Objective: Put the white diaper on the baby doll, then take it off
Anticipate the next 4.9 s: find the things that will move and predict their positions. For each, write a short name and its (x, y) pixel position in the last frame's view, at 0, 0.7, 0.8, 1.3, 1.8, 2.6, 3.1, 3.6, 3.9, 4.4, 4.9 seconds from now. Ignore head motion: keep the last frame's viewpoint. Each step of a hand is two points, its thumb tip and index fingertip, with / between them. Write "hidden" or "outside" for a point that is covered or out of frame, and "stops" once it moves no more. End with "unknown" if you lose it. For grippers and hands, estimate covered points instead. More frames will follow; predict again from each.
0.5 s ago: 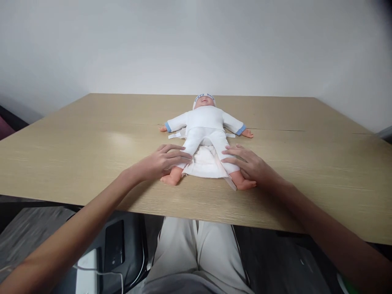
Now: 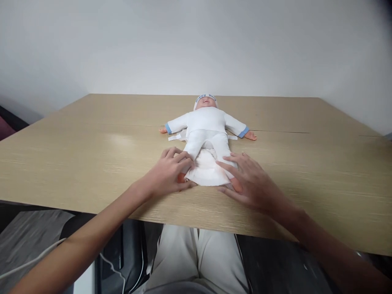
white diaper: (207, 167) (207, 131) (207, 133) (206, 142) (204, 146) (205, 145) (203, 144) (205, 140) (201, 143) stops
left hand: (194, 184)/(194, 170) (199, 112)/(195, 121) unknown
right hand: (222, 185)/(217, 164) (223, 118)/(222, 126) (220, 118)/(219, 125) (229, 131)/(229, 136) (232, 146)/(239, 148) (232, 131)/(240, 142) (217, 130)/(220, 133) (223, 144)/(215, 128) (206, 129)/(203, 127) (190, 130)/(193, 129) (192, 129)/(190, 118)

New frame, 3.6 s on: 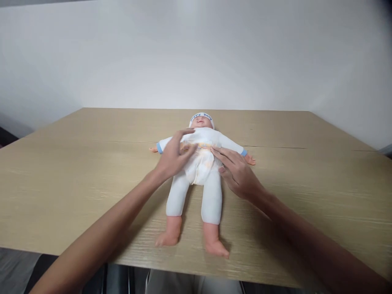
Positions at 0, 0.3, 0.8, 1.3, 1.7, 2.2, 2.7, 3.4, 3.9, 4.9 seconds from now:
left hand: (197, 148)/(195, 135) (169, 159)/(165, 160) (170, 154)/(163, 162) (184, 141)/(182, 151) (185, 147)/(182, 144) (191, 195)/(185, 198) (193, 182)/(187, 184) (190, 179)/(178, 172) (192, 179)/(188, 178) (192, 181)/(189, 183)
right hand: (218, 168)/(210, 150) (200, 154)/(196, 150) (183, 152)/(187, 150) (185, 151)/(183, 138) (194, 149)/(187, 138) (206, 204)/(204, 205) (202, 185)/(204, 185) (204, 182)/(217, 176) (202, 181)/(208, 184) (203, 181)/(209, 189)

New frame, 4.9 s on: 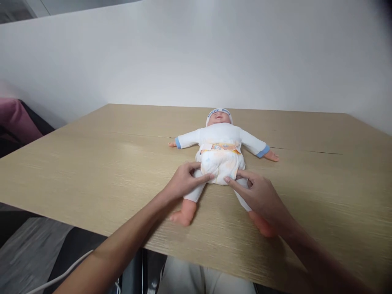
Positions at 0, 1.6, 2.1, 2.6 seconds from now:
baby doll in white outfit: (219, 151) (264, 204) outside outside
white diaper: (219, 163) (286, 228) outside outside
left hand: (216, 175)/(211, 178) (200, 186)/(189, 174) unknown
right hand: (226, 177)/(232, 186) (280, 161)/(263, 150) outside outside

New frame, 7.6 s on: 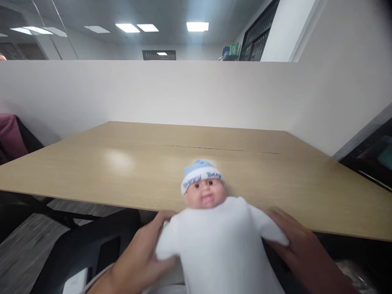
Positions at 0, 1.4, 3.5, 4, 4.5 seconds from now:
baby doll in white outfit: (225, 265) (203, 158) (204, 149) stops
white diaper: hidden hidden (225, 269) (217, 256) (210, 244)
right hand: (264, 240)/(250, 225) (219, 151)/(218, 149) (239, 269)/(239, 271) unknown

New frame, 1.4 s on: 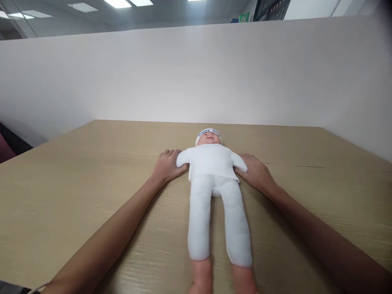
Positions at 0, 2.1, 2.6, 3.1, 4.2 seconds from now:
baby doll in white outfit: (213, 176) (221, 185) (221, 185) (221, 185) (219, 180)
left hand: (187, 165)/(182, 156) outside unknown
right hand: (236, 166)/(234, 162) outside unknown

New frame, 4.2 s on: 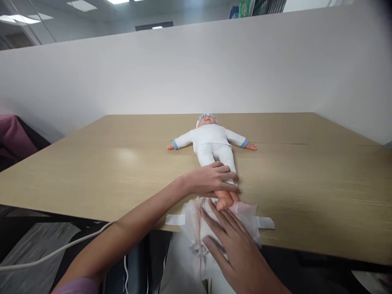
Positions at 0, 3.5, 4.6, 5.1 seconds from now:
white diaper: (217, 230) (203, 176) stops
left hand: (226, 192)/(237, 192) (193, 199)/(197, 177) (184, 191)/(191, 172) (172, 183)/(183, 175)

